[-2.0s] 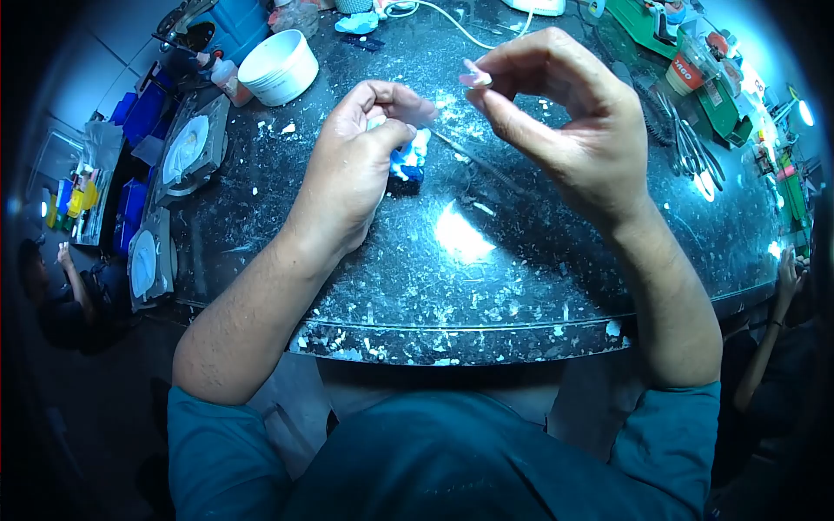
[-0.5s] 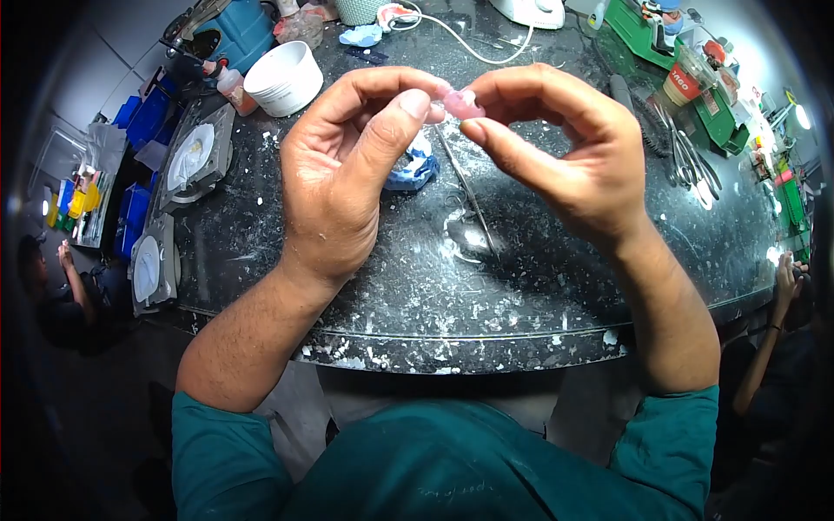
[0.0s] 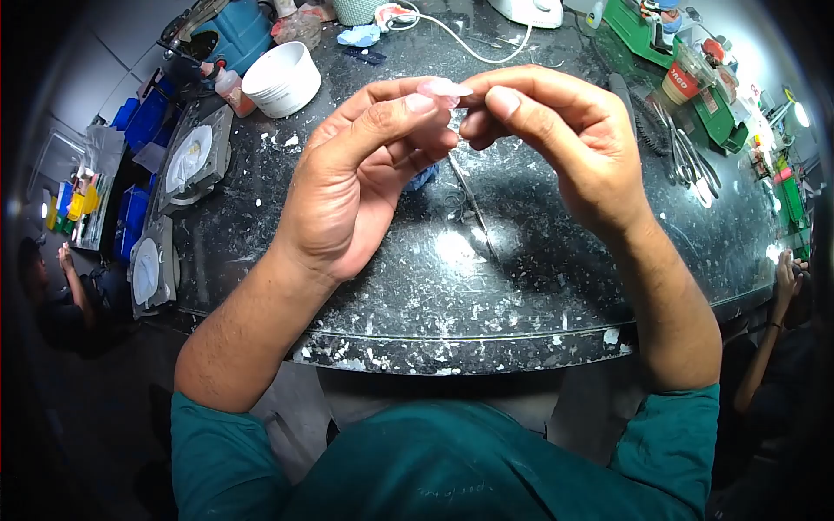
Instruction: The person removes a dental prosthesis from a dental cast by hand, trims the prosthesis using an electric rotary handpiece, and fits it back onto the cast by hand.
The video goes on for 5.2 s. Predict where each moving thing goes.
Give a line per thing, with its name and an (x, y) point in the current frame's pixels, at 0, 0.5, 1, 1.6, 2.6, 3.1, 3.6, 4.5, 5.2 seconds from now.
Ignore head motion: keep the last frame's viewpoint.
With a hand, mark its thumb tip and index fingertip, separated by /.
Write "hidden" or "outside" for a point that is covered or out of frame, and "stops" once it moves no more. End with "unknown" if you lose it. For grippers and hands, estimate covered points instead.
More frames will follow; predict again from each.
pink dental prosthesis: (446, 91) (456, 95) (463, 95) (502, 76) (481, 82) (460, 102) (441, 128) (426, 145) (429, 151)
blue dental cast: (420, 176) (420, 176) (420, 176) (420, 176) (426, 144) (399, 154) (434, 154) (419, 168) (422, 180)
left hand: (401, 99)/(432, 84) (402, 102)/(441, 85) (449, 138)/(451, 67) (462, 128)/(454, 104) (414, 167)/(407, 145) (363, 96)/(422, 119) (395, 110)/(480, 118) (400, 104)/(447, 139) (396, 111)/(457, 154)
right hand: (499, 107)/(462, 88) (481, 130)/(458, 66) (493, 126)/(475, 73) (518, 83)/(506, 56) (493, 95)/(481, 79) (484, 127)/(476, 81) (472, 144)/(462, 110) (459, 160)/(452, 133) (455, 168)/(442, 140)

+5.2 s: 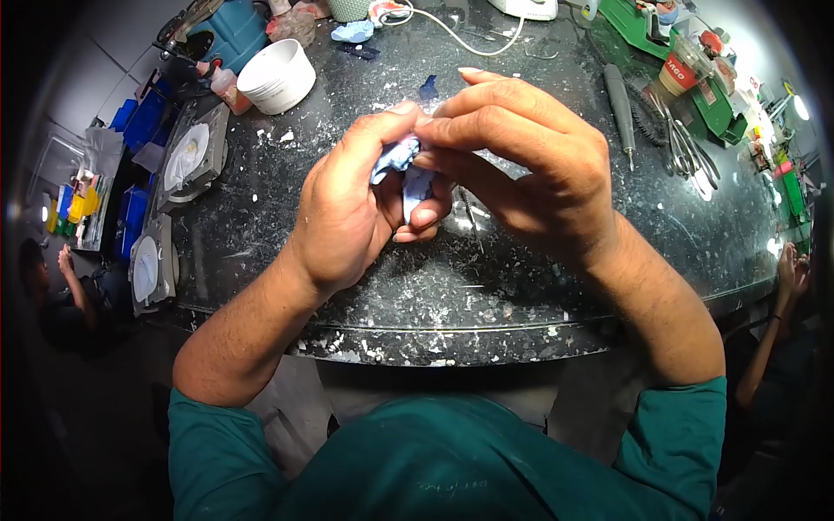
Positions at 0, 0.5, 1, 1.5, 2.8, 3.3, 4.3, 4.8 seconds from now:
pink dental prosthesis: (417, 141) (394, 152) (396, 163) (405, 116) (433, 149) (443, 159) (447, 117) (433, 134)
blue dental cast: (408, 168) (391, 156) (392, 160) (377, 147) (398, 85) (405, 91) (397, 80) (401, 87)
left hand: (384, 103)/(445, 143) (348, 148)/(451, 155) (340, 164)/(437, 168) (366, 95)/(446, 112) (358, 97)/(417, 25) (354, 105)/(419, 17) (319, 75)/(400, 29) (349, 80)/(401, 31)
right hand: (443, 157)/(429, 130) (432, 171)/(403, 72) (432, 192)/(411, 72) (439, 134)/(424, 66) (452, 160)/(462, 111) (444, 168)/(463, 127) (479, 117)/(468, 88) (466, 138)/(446, 111)

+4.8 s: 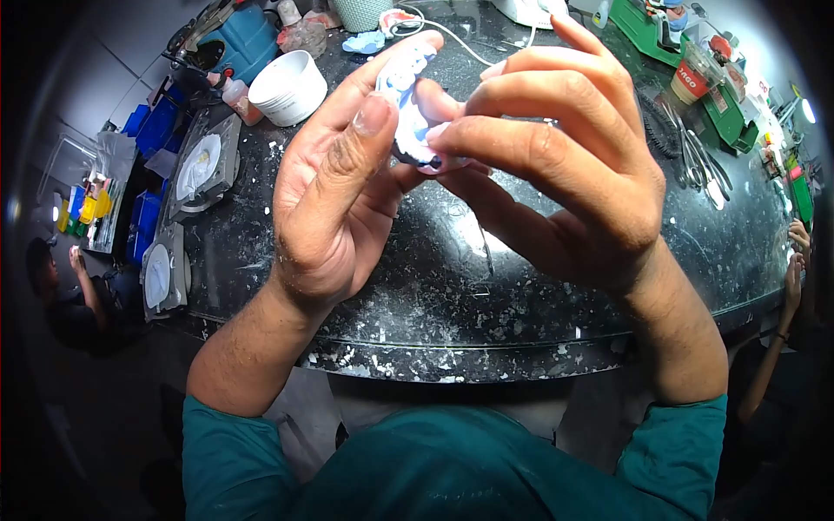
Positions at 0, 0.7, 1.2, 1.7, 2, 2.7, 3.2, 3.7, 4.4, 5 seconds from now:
pink dental prosthesis: (443, 156) (412, 198) (409, 199) (408, 192) (409, 192) (410, 194) (412, 195) (403, 205) (395, 198) (420, 191)
blue dental cast: (409, 112) (389, 154) (389, 158) (388, 156) (385, 152) (425, 132) (391, 152) (386, 157) (381, 155) (398, 151)
left hand: (356, 104)/(410, 47) (332, 137)/(435, 88) (325, 149)/(428, 90) (322, 153)/(423, 86) (322, 155)/(415, 86) (354, 141)/(433, 104) (325, 150)/(423, 86) (314, 167)/(417, 79) (296, 163)/(405, 80) (328, 135)/(429, 87)
right hand: (477, 159)/(456, 134) (445, 205)/(417, 179) (433, 213)/(417, 190) (434, 221)/(434, 199) (435, 223)/(441, 201) (434, 207)/(443, 166) (436, 204)/(429, 175) (435, 215)/(419, 183) (435, 220)/(421, 182) (462, 178)/(446, 163)

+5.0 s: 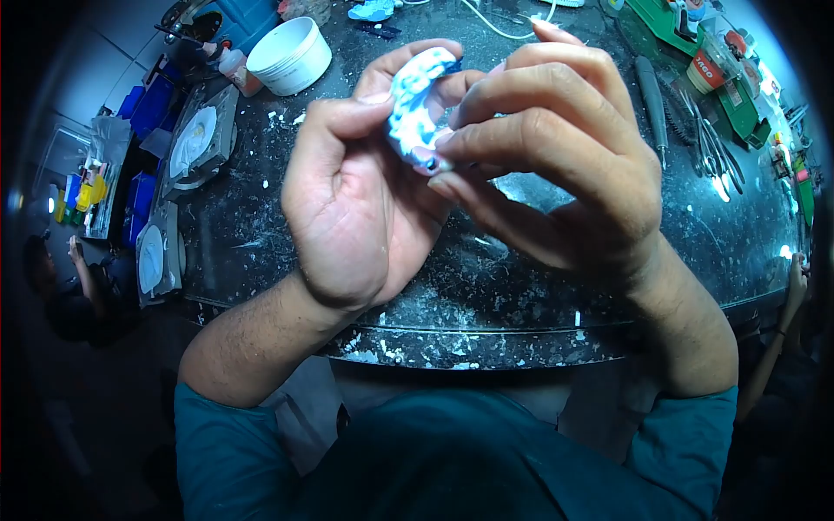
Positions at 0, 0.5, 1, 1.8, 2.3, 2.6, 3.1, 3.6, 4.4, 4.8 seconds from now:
pink dental prosthesis: (438, 159) (422, 138) (434, 122) (446, 110) (447, 116) (445, 118) (468, 123) (456, 141) (429, 182) (436, 178)
blue dental cast: (416, 112) (433, 165) (440, 153) (448, 137) (447, 143) (448, 148) (459, 160) (468, 177) (432, 180) (434, 182)
left hand: (335, 92)/(451, 43) (411, 81)/(488, 155) (411, 98)/(498, 119) (396, 61)/(499, 135) (392, 58)/(492, 143) (408, 62)/(492, 154) (426, 74)/(499, 155) (434, 91)/(507, 165) (434, 220)/(503, 186) (435, 213)/(500, 200)
right hand: (482, 146)/(470, 127) (484, 143)/(464, 105) (492, 126)/(483, 108) (512, 132)/(514, 114) (510, 143)/(506, 119) (505, 147)/(501, 123) (516, 141)/(519, 122) (505, 143)/(488, 95) (489, 205)/(435, 84) (484, 213)/(439, 87)

